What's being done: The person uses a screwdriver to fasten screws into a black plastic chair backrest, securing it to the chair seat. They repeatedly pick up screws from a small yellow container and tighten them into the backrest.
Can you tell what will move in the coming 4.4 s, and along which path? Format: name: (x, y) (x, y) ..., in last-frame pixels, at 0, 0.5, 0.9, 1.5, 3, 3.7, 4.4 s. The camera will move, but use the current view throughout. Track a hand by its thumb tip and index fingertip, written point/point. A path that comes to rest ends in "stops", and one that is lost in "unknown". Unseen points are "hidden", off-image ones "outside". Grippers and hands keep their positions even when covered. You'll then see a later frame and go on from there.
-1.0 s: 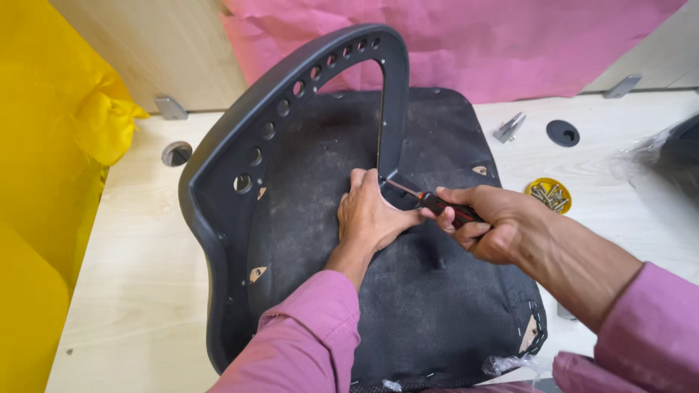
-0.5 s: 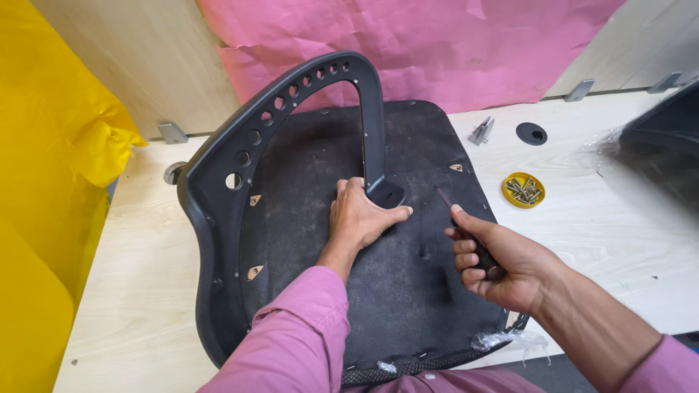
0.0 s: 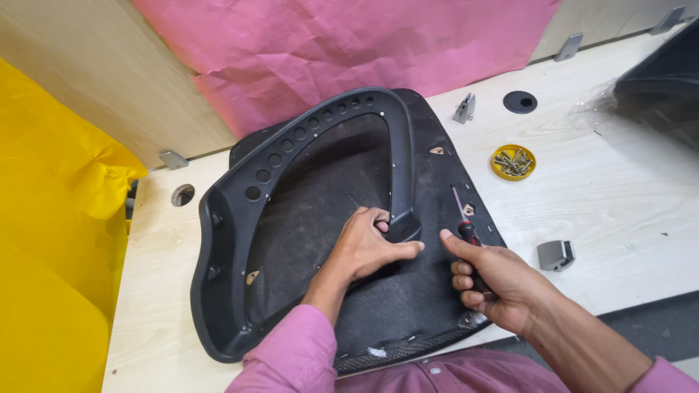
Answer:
black plastic chair armrest frame with holes: (289, 151) (300, 175) (302, 175) (300, 189) (675, 135) outside outside
screwdriver with black and red handle: (467, 233) (448, 230) (395, 267) (369, 298) outside outside outside
left hand: (417, 250)/(382, 221) (403, 243)/(367, 232) (323, 313)/(320, 282) (312, 334)/(312, 316) outside outside outside
right hand: (444, 232)/(461, 254) (413, 228)/(425, 250) (352, 250)/(375, 275) (338, 282)/(346, 299) outside outside outside

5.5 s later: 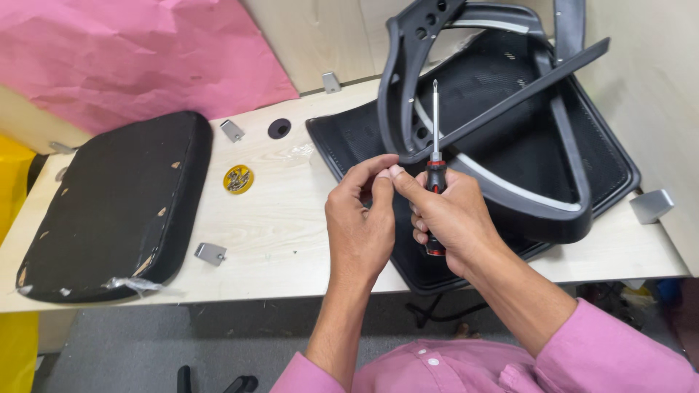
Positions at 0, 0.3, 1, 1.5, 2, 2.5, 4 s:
screwdriver with black and red handle: (436, 172) (317, 251) outside outside outside outside outside
left hand: (386, 173)/(396, 163) (268, 248)/(295, 249) outside outside outside outside outside
right hand: (395, 173)/(414, 195) (280, 257)/(306, 274) outside outside outside outside outside/(5, 351)

